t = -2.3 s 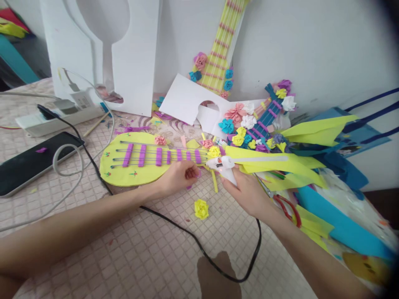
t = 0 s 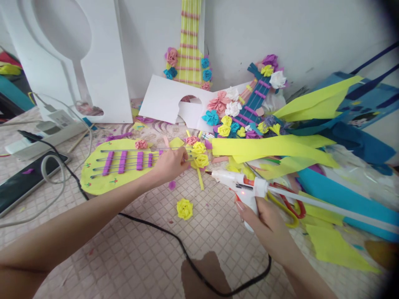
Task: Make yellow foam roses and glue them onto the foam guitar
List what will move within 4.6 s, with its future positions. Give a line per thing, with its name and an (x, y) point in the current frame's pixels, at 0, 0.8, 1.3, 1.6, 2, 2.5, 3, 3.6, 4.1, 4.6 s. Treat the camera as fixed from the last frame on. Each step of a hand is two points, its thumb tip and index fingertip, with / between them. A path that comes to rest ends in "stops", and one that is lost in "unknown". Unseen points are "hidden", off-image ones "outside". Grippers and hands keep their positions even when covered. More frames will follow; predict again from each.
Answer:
white hot glue gun: (243, 186) (244, 187) (238, 189) (236, 189) (222, 180) (210, 173) (213, 176) (245, 192) (252, 198) (255, 198)
left hand: (187, 164)/(185, 160) (172, 168)/(174, 170) (174, 189)/(171, 188) (170, 187)/(168, 191) (173, 178)/(173, 181) (175, 175)/(178, 177) (175, 174)/(178, 177) (189, 172)/(190, 172) (190, 167)/(192, 171) (191, 165)/(191, 171)
right hand: (240, 204)/(244, 214) (241, 205)/(243, 211) (236, 207)/(243, 219) (233, 205)/(239, 215) (220, 195)/(218, 188) (207, 187)/(211, 184) (211, 190)/(215, 190) (240, 209)/(250, 225) (248, 216)/(247, 218) (251, 216)/(252, 222)

